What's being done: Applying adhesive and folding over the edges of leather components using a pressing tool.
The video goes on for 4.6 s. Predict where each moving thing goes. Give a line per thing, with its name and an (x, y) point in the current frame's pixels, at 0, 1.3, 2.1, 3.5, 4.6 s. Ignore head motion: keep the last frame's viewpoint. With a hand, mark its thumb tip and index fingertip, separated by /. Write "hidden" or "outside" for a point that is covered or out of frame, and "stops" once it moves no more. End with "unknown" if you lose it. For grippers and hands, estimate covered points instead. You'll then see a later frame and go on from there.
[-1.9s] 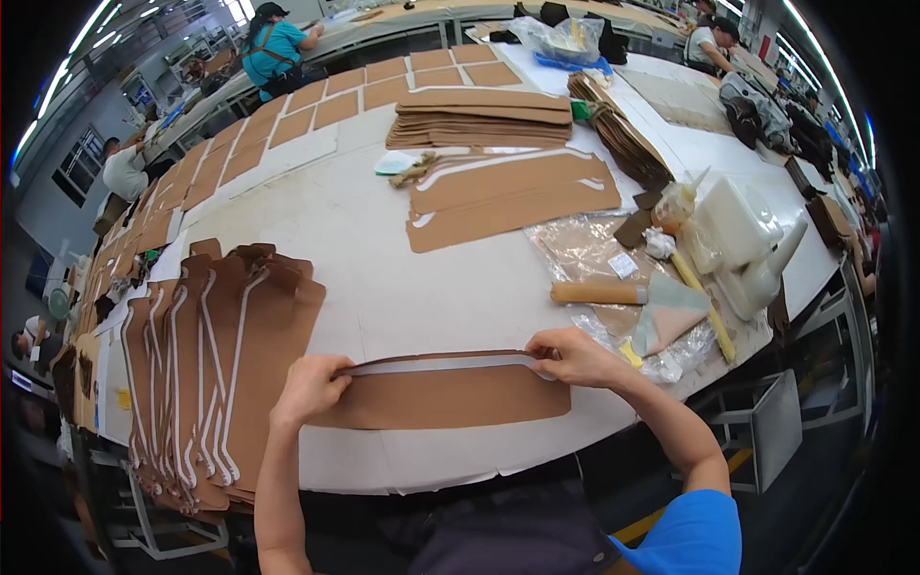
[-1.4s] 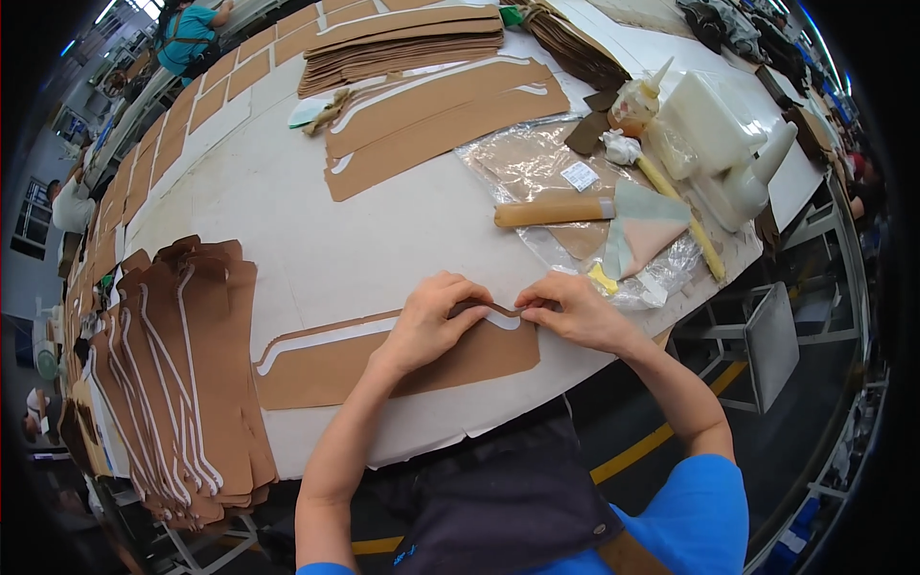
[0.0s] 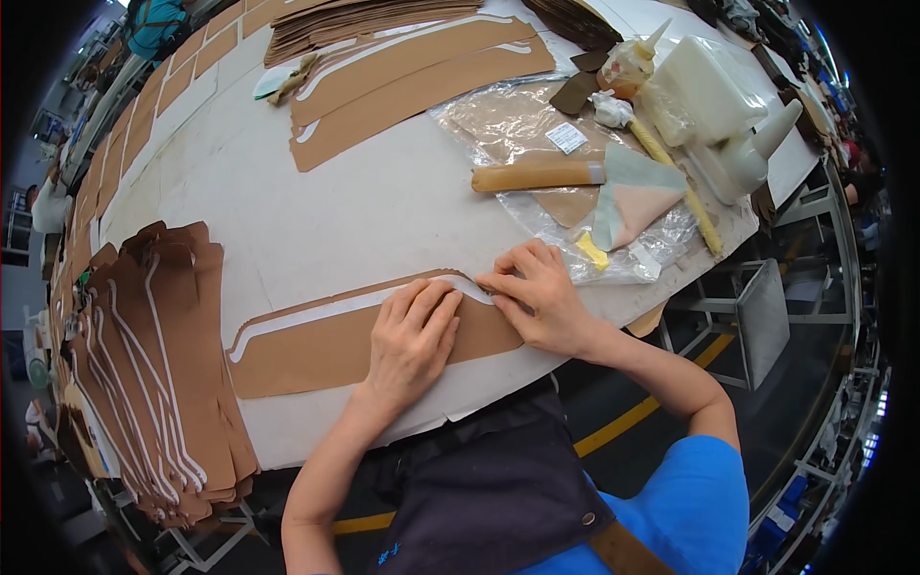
brown leather panel with white tape: (359, 338) (351, 343) (407, 359) (408, 356) (415, 356)
left hand: (450, 320)/(455, 295) (315, 370)/(309, 356) (342, 375)/(312, 361) (334, 371)/(303, 349) (299, 361)/(282, 342)
right hand: (503, 303)/(485, 281) (550, 296)/(524, 284) (308, 329)/(306, 313) (341, 323)/(309, 341) (347, 324)/(301, 341)

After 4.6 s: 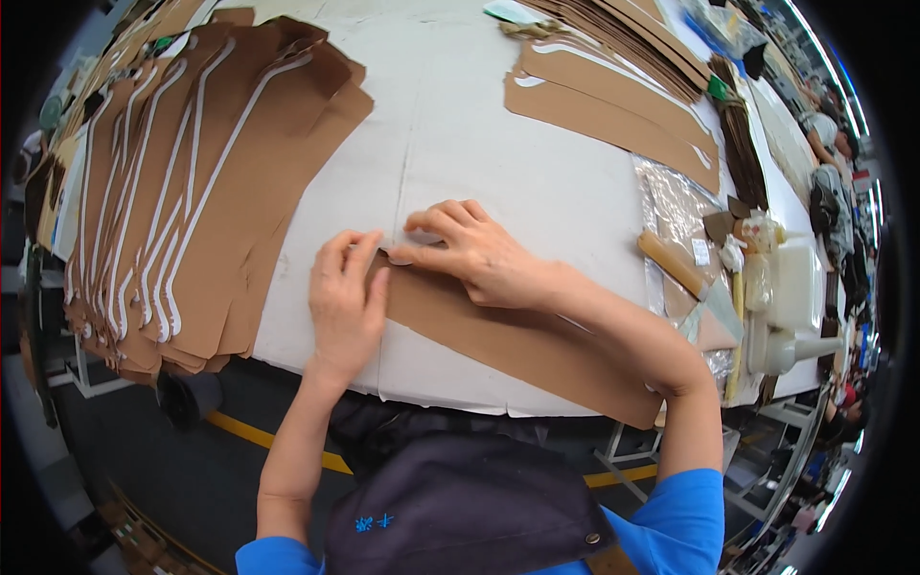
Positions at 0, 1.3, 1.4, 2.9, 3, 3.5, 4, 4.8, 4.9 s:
brown leather panel with white tape: (510, 339) (473, 310) (472, 312) (471, 316) (470, 318) (467, 313) (454, 310) stops
tan pressing tool with grey band: (676, 266) (644, 367) (644, 368) (640, 323) (641, 327) (634, 308) (611, 281) (537, 211) (525, 202)
left hand: (383, 271)/(382, 240) (543, 380)/(566, 352) (542, 382)/(565, 354) (542, 390)/(557, 356) (542, 389)/(556, 355) (535, 384)/(550, 344) (518, 367)/(529, 332) (452, 296)/(451, 265) (443, 286)/(437, 252)
right hand: (457, 268)/(404, 254) (607, 387)/(599, 367) (605, 389)/(599, 369) (602, 361)/(591, 351) (603, 363)/(593, 352) (594, 353)/(583, 341) (574, 331)/(563, 324) (511, 257)/(489, 261) (500, 246)/(477, 251)

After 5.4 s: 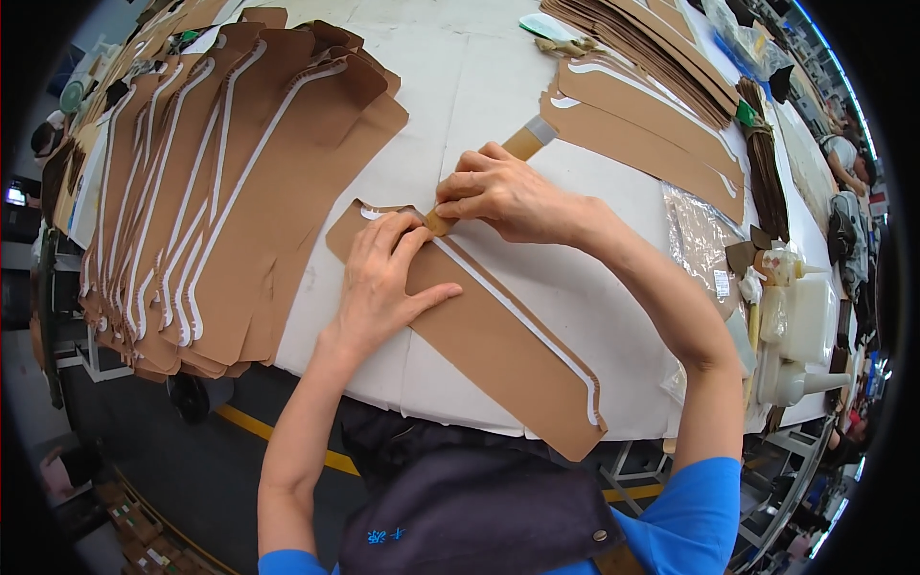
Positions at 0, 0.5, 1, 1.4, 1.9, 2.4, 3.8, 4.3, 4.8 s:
brown leather panel with white tape: (471, 325) (489, 374) (488, 371) (487, 370) (486, 371) (490, 377) (282, 175) stops
tan pressing tool with grey band: (490, 175) (526, 239) (496, 215) (473, 205) (610, 233) (709, 320) hidden (701, 325) (701, 325)
brown leather panel with white tape: (650, 115) (650, 115) (650, 115) (650, 115) (650, 115) (650, 115) (665, 125) hidden (590, 302)
left hand: (448, 288)/(426, 235) (473, 355)/(447, 303) (472, 351)/(446, 305) (469, 348)/(446, 305) (457, 335)/(433, 296) (472, 335)/(473, 291) (574, 118)/(578, 95) (589, 125)/(586, 91) (476, 252)/(479, 256)
right hand: (476, 216)/(453, 225) (512, 282)/(482, 281) (492, 261)/(464, 269) (476, 256)/(449, 266) (583, 253)/(566, 233) (692, 314)/(700, 292) (599, 107)/(601, 103) unknown

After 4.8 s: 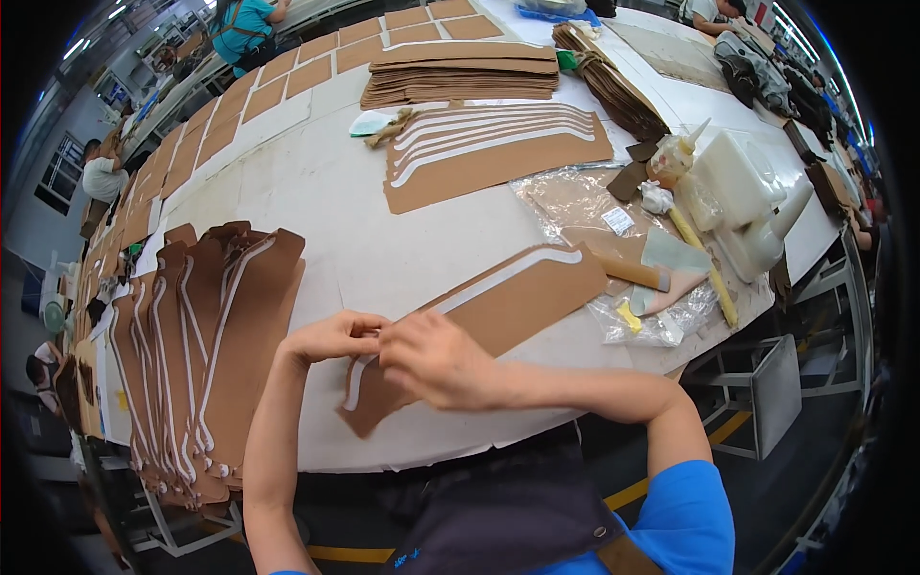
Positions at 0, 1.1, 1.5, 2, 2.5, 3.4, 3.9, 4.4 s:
brown leather panel with white tape: (482, 319) (428, 370) (432, 372) (435, 375) (420, 367) (459, 379) (461, 386) (463, 388)
left hand: (385, 331)/(401, 331) (519, 336)/(523, 329) (522, 339)/(527, 336) (514, 342)/(528, 337) (502, 354)/(514, 334) (378, 396)/(375, 380) (388, 388)/(369, 368) (392, 391)/(370, 367)
right hand: (402, 361)/(395, 348) (546, 344)/(545, 339) (548, 343)/(543, 341) (556, 364)/(541, 350) (549, 350)/(528, 330) (550, 353)/(542, 338) (381, 346)/(381, 336) (382, 348)/(374, 351)

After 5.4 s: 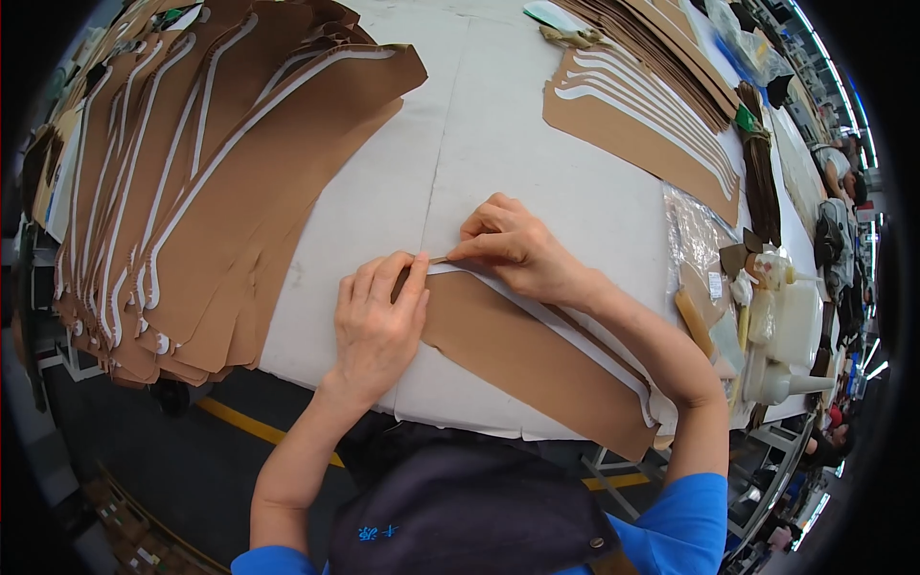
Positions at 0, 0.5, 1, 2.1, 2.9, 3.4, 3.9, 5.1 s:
tan pressing tool with grey band: (693, 322) (693, 322) (693, 322) (651, 399) (657, 385) (662, 371) (661, 349) (602, 240)
brown leather panel with white tape: (517, 352) (521, 358) (526, 347) (483, 321) (482, 324) (483, 324) (478, 323) (466, 325)
left hand: (419, 295)/(426, 256) (416, 292)/(422, 254) (392, 257)/(397, 242) (548, 397)/(572, 374) (545, 403)/(572, 378) (546, 407)/(567, 381) (535, 398)/(557, 369) (448, 282)/(447, 236)
right hand: (480, 263)/(453, 260) (472, 275)/(428, 264) (635, 280)/(634, 256) (600, 413)/(603, 389) (601, 409)/(600, 386) (601, 400)/(600, 383) (595, 382)/(596, 373) (523, 270)/(512, 267)

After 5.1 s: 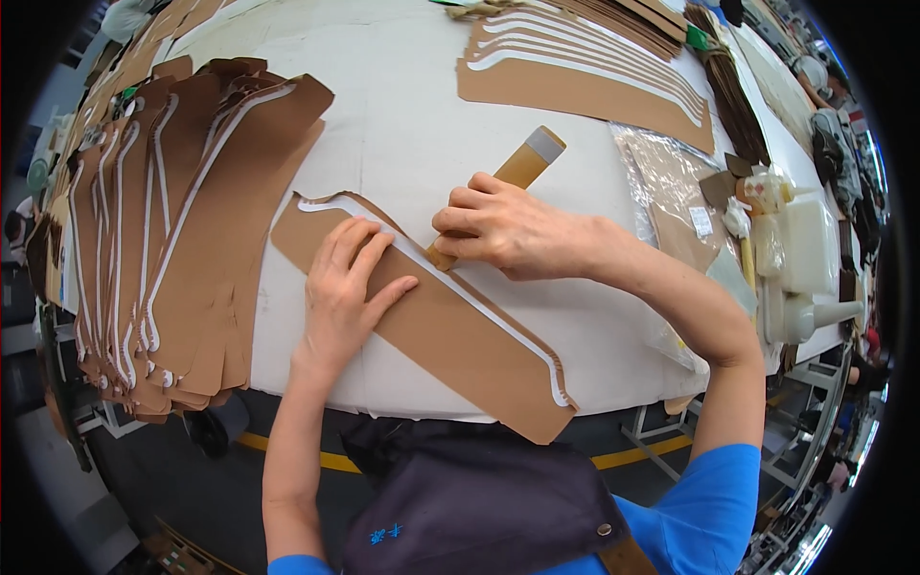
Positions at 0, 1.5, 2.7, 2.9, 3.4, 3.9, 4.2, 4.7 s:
tan pressing tool with grey band: (496, 198) (433, 228) (656, 250) (700, 280) (736, 283) stops
brown leather panel with white tape: (424, 316) (452, 359) (455, 364) (460, 370) (243, 211) (214, 206) stops
brown leather panel with white tape: (589, 93) (589, 93) (589, 93) (589, 93) (589, 93) (593, 97) (679, 56) (781, 74)
left hand: (402, 279)/(385, 236) (445, 338)/(417, 286) (406, 301)/(398, 275) (432, 313)/(435, 286) (160, 285)/(160, 283) (460, 127)/(462, 100) (503, 104)/(490, 75) (515, 108)/(515, 125)
right hand: (470, 251)/(458, 250) (475, 272)/(449, 267) (630, 249)/(625, 224) (670, 270)/(673, 245) (566, 137)/(564, 122) (526, 99)/(526, 99) (724, 43)/(712, 42) (827, 171)/(820, 135)

